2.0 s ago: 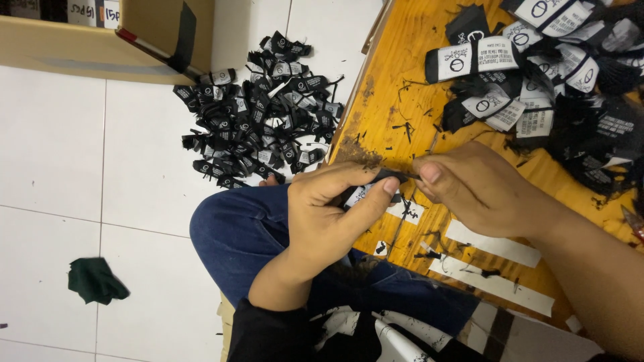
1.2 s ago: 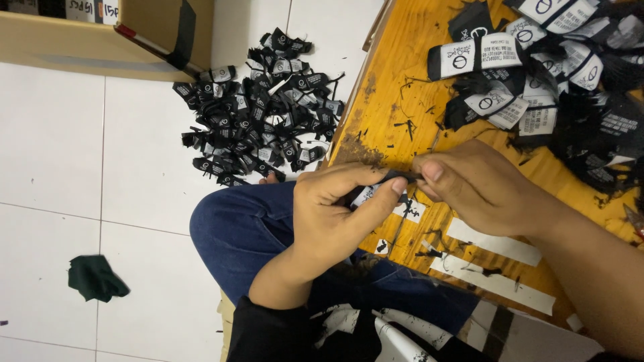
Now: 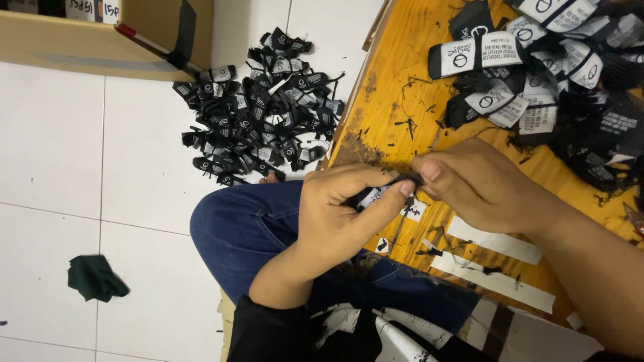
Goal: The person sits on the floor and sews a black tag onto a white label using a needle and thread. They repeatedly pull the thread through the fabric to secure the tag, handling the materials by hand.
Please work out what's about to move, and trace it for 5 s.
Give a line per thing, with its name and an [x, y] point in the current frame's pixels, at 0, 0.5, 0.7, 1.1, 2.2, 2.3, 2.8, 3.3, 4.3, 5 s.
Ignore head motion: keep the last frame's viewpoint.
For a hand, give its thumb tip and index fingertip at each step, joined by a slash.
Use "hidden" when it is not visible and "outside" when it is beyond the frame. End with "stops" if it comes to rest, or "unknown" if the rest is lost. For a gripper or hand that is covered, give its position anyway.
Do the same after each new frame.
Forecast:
bundle of black and white fabric labels: [379, 192] [373, 187] [365, 182] [364, 182] [365, 185] [366, 184] [369, 186] [372, 186] [375, 188] [378, 189]
small black thread snips: [419, 179] [417, 173] [413, 171] [412, 174] [408, 171] [409, 171] [410, 171] [413, 173] stops
left hand: [407, 194]/[403, 182] [398, 186]/[394, 179] [389, 184]/[380, 172] [387, 181]/[378, 174] [387, 188]/[384, 176] [388, 187]/[385, 176] [390, 190]/[385, 179] [395, 190]/[389, 184] [397, 187]/[391, 184] [403, 190]/[399, 183]

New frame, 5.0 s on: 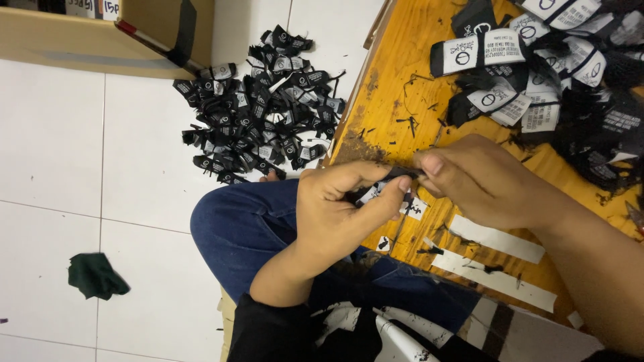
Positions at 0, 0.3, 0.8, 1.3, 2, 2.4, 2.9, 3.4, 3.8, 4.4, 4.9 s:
bundle of black and white fabric labels: [379, 187] [381, 188] [381, 187] [388, 186] [398, 173] [401, 175] [404, 176] [408, 178] [405, 178] [406, 183] [397, 189]
small black thread snips: [418, 173] [418, 175] [419, 171] [463, 138] [480, 132] [474, 139] [527, 99] [479, 150] [469, 162] [482, 130] [457, 154]
left hand: [404, 188]/[400, 181] [405, 188]/[401, 184] [406, 188]/[403, 181] [407, 190]/[409, 162] [409, 182]/[399, 136] [412, 184]/[387, 117] [411, 185]/[396, 119] [408, 184]/[374, 104] [395, 188]/[365, 103] [412, 190]/[399, 108] [408, 188]/[398, 109]
right hand: [428, 163]/[450, 201] [426, 167]/[449, 200] [429, 162]/[451, 198] [485, 143]/[430, 165] [436, 145]/[431, 142] [426, 165]/[424, 148] [491, 110]/[488, 138] [424, 172]/[421, 152] [411, 190]/[415, 164] [430, 154]/[428, 144] [410, 172]/[412, 168]

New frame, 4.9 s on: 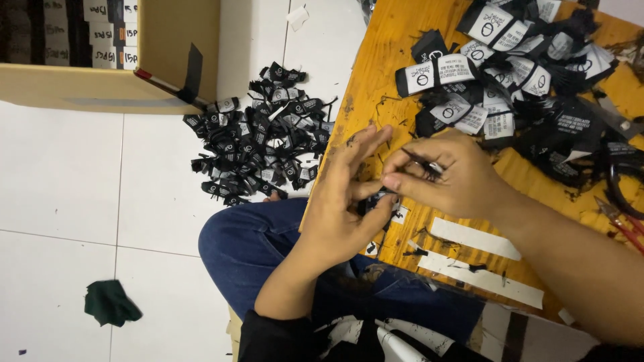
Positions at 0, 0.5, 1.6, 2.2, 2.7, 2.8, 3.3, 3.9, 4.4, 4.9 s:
bundle of black and white fabric labels: [378, 199] [380, 196] [369, 179] [375, 182] [388, 179] [391, 178] [393, 170] [401, 202] [380, 185] [386, 198]
small black thread snips: [428, 166] [454, 121] [435, 147] [423, 166] [429, 154] [431, 149] [469, 124] [488, 128] [453, 152] [450, 158]
left hand: [388, 198]/[369, 131] [389, 201]/[370, 128] [353, 168]/[326, 125] [305, 163]/[332, 128] [379, 182]/[319, 123] [375, 181]/[324, 126] [360, 178]/[347, 154] [408, 218]/[417, 207] [387, 201]/[403, 186] [396, 206]/[407, 217]
right hand: [390, 185]/[390, 181] [418, 141]/[416, 145] [398, 170]/[390, 142] [391, 191]/[394, 175] [403, 180]/[399, 170] [408, 175]/[403, 165] [422, 156]/[426, 136] [435, 144]/[437, 139] [406, 179]/[403, 158] [400, 182]/[401, 170]

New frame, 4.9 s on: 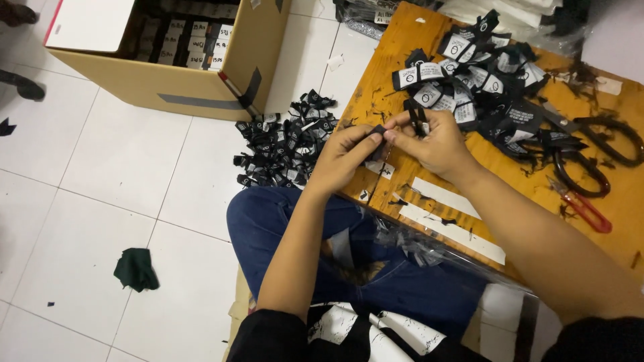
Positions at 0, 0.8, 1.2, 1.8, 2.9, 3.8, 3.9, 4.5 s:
bundle of black and white fabric labels: [375, 140] [371, 144] [362, 137] [370, 147] [374, 147] [370, 136] [370, 136] [359, 136]
small black thread snips: [418, 119] [415, 126] [416, 127] [422, 127] [423, 124] [419, 118] [419, 118] [433, 108]
left hand: [380, 138]/[387, 149] [373, 139]/[380, 144] [372, 131]/[375, 137] [373, 139]/[377, 136] [366, 137]/[361, 131] [380, 137]/[381, 129] [381, 135]/[379, 129] [370, 129]/[372, 127]
right hand: [386, 135]/[387, 126] [381, 151]/[386, 137] [388, 141]/[388, 137] [398, 141]/[395, 137] [401, 142]/[398, 135] [393, 125]/[392, 128] [395, 124]/[394, 129] [412, 114]/[407, 120]

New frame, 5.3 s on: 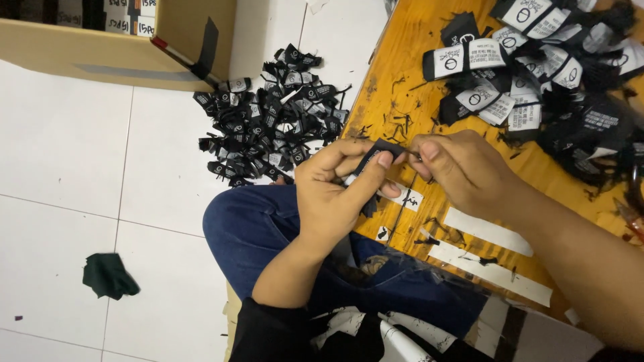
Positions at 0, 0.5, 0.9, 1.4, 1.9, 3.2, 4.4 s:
right hand: [428, 131]/[426, 179] [424, 129]/[433, 182] [427, 129]/[431, 181] [423, 128]/[431, 180] [424, 124]/[436, 180] [424, 128]/[441, 183] [426, 125]/[443, 180]

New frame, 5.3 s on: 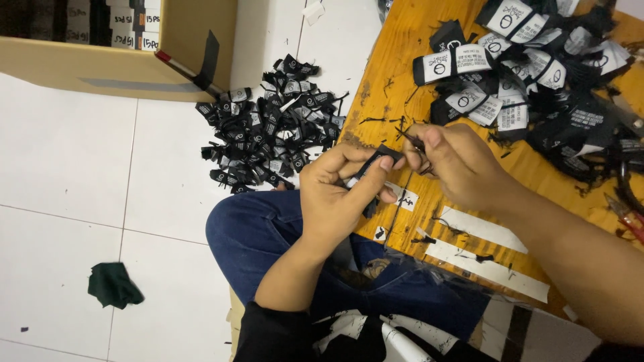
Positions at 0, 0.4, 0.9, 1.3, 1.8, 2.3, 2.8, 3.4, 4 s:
bundle of black and white fabric labels: [371, 169] [373, 169] [374, 170] [373, 168] [383, 152] [382, 145] [381, 158] [379, 164] [373, 163]
small black thread snips: [416, 145] [405, 153] [412, 145] [418, 138] [446, 127] [445, 154] [451, 152] [453, 146] [458, 131]
left hand: [387, 166]/[384, 161] [390, 165]/[387, 160] [392, 165]/[389, 160] [391, 164]/[388, 157] [361, 151]/[386, 135] [372, 154]/[375, 117] [383, 176]/[389, 149] [391, 163]/[401, 172] [391, 159]/[398, 162]
right hand: [430, 121]/[416, 171] [415, 127]/[428, 182] [409, 130]/[430, 184] [437, 116]/[420, 168] [405, 140]/[405, 122] [403, 163]/[399, 145] [408, 161]/[404, 154] [409, 157]/[403, 152] [417, 135]/[409, 133]

